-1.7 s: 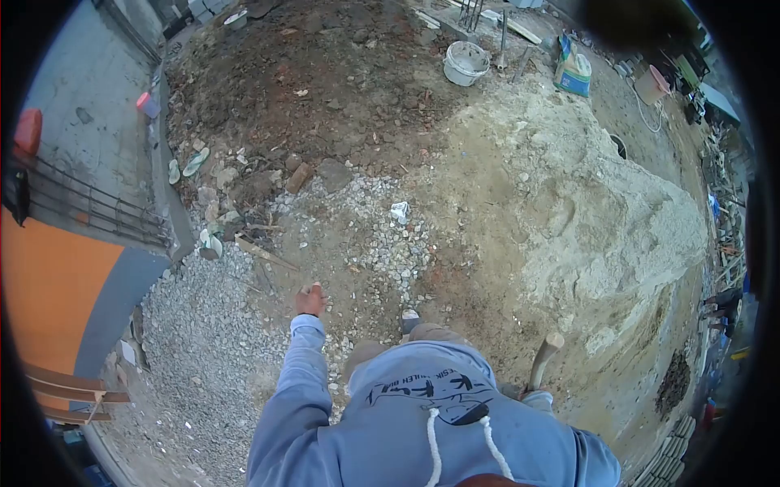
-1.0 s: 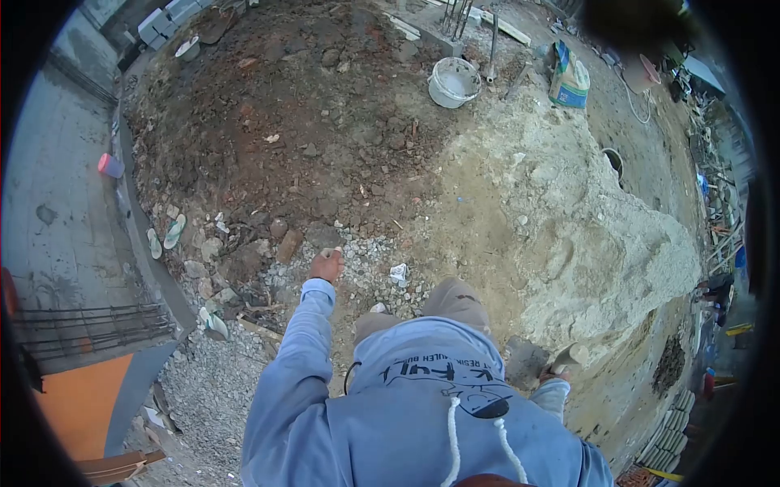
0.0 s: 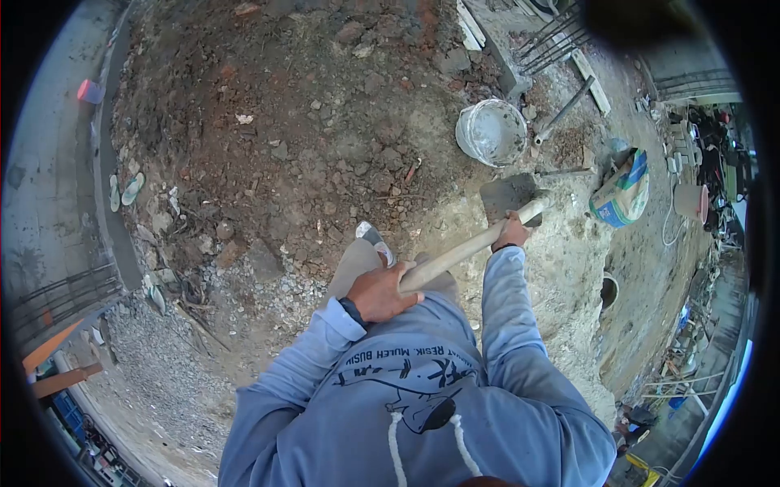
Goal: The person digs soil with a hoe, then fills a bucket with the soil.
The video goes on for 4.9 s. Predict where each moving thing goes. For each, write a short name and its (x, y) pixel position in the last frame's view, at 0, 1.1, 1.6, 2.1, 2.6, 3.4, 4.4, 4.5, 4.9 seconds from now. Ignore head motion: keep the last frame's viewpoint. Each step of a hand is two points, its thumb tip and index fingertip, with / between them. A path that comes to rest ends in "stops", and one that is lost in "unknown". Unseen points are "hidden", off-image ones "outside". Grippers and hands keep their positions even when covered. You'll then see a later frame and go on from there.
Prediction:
wooden-handled hoe: (478, 243) outside (399, 32) (398, 45) (385, 113) (374, 92) (340, 193) (348, 354) (364, 390)
left hand: (423, 301)/(402, 266) outside (406, 17)/(412, 22) (399, 51)/(405, 51) (387, 106)/(393, 106) (369, 66)/(375, 72) (331, 281)/(327, 289) (366, 442)/(371, 444) (424, 438)/(425, 432)
right hand: (508, 209)/(507, 213) outside (388, 37)/(391, 39) (388, 35)/(394, 38) (373, 115)/(377, 119) (361, 108)/(364, 108) (336, 137)/(337, 139) (315, 283)/(318, 284) (310, 361)/(311, 355)

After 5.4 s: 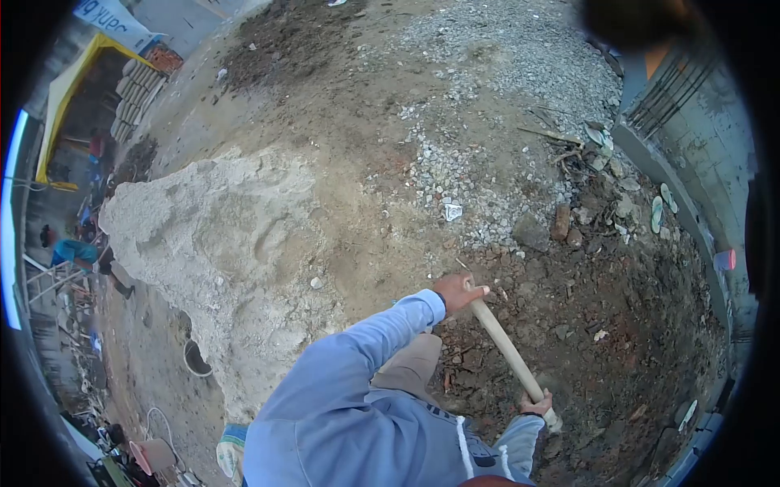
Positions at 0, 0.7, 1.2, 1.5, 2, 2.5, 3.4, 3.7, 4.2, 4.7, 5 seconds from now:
wooden-handled hoe: (512, 356) outside outside outside outside (544, 485) (537, 475) (513, 464) (507, 436) (513, 417) (516, 418)
left hand: (486, 292)/(466, 278) outside/(465, 479) outside outside outside (533, 479)/(520, 479) (522, 477)/(517, 473) (508, 458)/(506, 450) (505, 441)/(500, 438) (521, 429)/(512, 431) (522, 427)/(516, 432)
right hand: (550, 389)/(544, 388) outside outside outside outside (554, 484)/(552, 483) (548, 473)/(545, 473) (517, 465)/(514, 464) (508, 433)/(500, 434) (517, 404)/(513, 404) (520, 403)/(518, 404)

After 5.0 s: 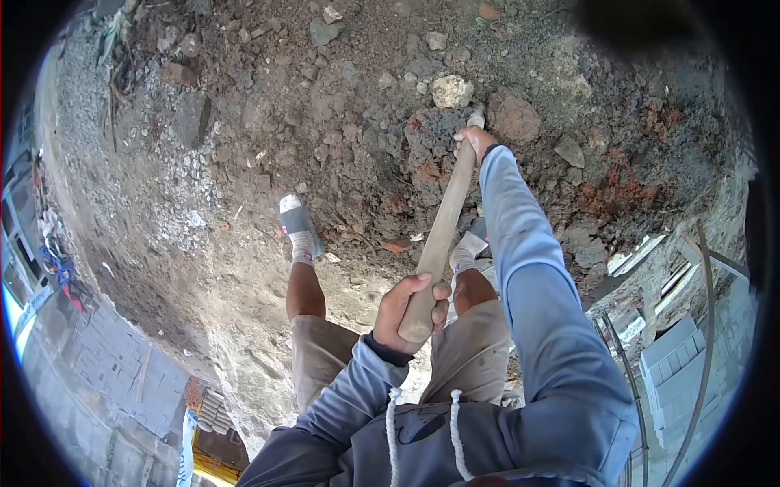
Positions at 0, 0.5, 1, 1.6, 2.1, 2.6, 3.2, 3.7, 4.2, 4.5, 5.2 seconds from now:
wooden-handled hoe: (456, 195) (426, 286) (65, 345) hidden (40, 314) (58, 318) (59, 296) (52, 286) (54, 275) (55, 273) (61, 292)
left hand: (422, 276)/(450, 268) (241, 464)/(319, 387) unknown
right hand: (456, 134)/(461, 134) (462, 171)/(468, 172) (176, 240)/(180, 240) (66, 276)/(68, 277) (66, 280)/(68, 281) (67, 278)/(69, 278) (70, 263)/(72, 262) (59, 262)/(60, 260) (59, 258)/(59, 256) (55, 255)/(56, 252) (58, 294)/(58, 293)

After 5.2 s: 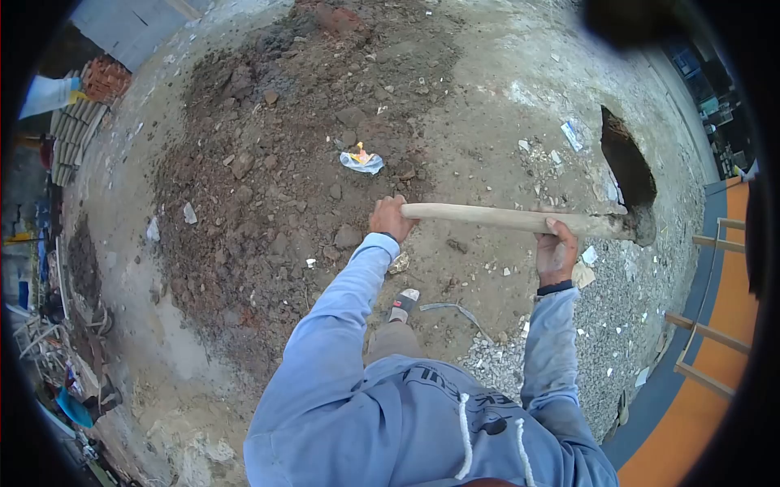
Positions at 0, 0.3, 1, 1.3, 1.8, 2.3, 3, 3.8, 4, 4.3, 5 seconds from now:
wooden-handled hoe: (526, 220) (516, 322) (511, 411) (501, 453) outside (408, 450) outside outside outside outside outside
left hand: (415, 222)/(401, 213) (432, 330)/(429, 316) (496, 372)/(503, 361) (524, 425)/(529, 412) (560, 431)/(558, 425) (575, 436)/(575, 433) outside outside outside outside outside
right hand: (551, 224)/(549, 216) (564, 315)/(563, 316) (523, 441)/(520, 438) (489, 473)/(486, 470) outside (414, 454)/(412, 450) (439, 449)/(432, 442) outside outside outside outside

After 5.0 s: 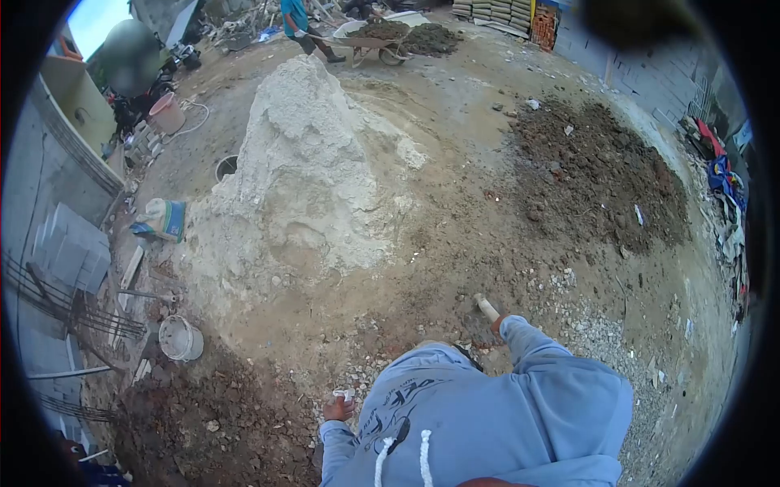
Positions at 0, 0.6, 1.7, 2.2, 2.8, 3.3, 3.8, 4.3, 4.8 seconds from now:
wooden-handled hoe: (489, 310) (431, 350) (298, 272) (224, 289) (175, 300) (181, 297) (179, 301) (168, 323) (175, 321)
white plastic bucket with red label: (180, 338) (180, 338) (180, 338) (180, 338) (180, 338) (178, 341) (177, 361) (229, 394) (249, 400)
left hand: (343, 394)/(344, 397) (304, 412)/(310, 416) (229, 391)/(235, 394) (188, 400)/(192, 401) (171, 356)/(178, 369) (173, 355)/(179, 363) (166, 362)/(172, 372) (207, 390)/(214, 392) (229, 404)/(240, 410)
right hand: (496, 331)/(498, 326) (436, 367)/(444, 364) (303, 272)/(308, 267) (228, 306)/(234, 299) (175, 301)/(175, 297) (182, 299)/(182, 295) (182, 299)/(181, 297) (168, 322)/(167, 321) (177, 319)/(174, 316)

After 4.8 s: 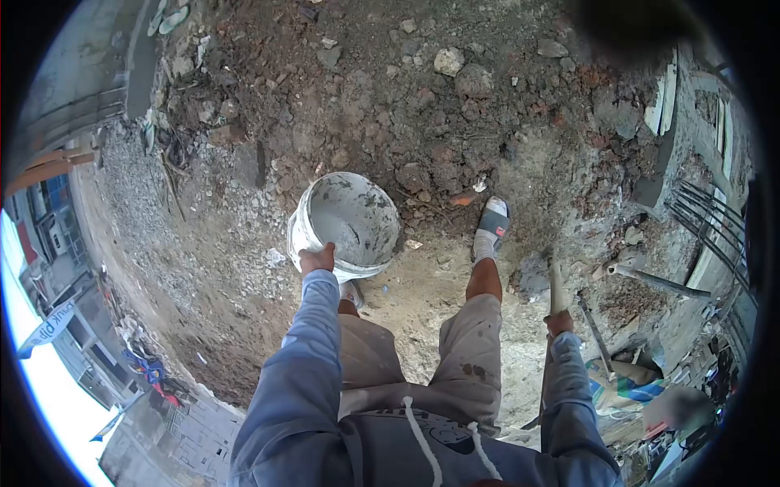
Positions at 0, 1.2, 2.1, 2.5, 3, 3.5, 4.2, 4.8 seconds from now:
wooden-handled hoe: (558, 304) (400, 395) (574, 174) (499, 74) (476, 105) (478, 93) (460, 75) (436, 159)
white plastic bucket with red label: (344, 228) (363, 56) (363, 56) (363, 56) (366, 49) (360, 71) (351, 72) (351, 72)
left hand: (332, 245)/(303, 254) (292, 120)/(277, 111) (532, 161)/(521, 160) (467, 55)/(453, 65) (404, 56)/(418, 27) (411, 58)/(397, 29) (407, 47)/(401, 54) (282, 98)/(291, 101)
right hand: (549, 315)/(561, 313) (377, 401)/(382, 407) (605, 182)/(597, 200) (506, 80)/(510, 100) (510, 86)/(506, 96) (516, 79)/(510, 92) (485, 85)/(484, 104) (441, 140)/(446, 159)

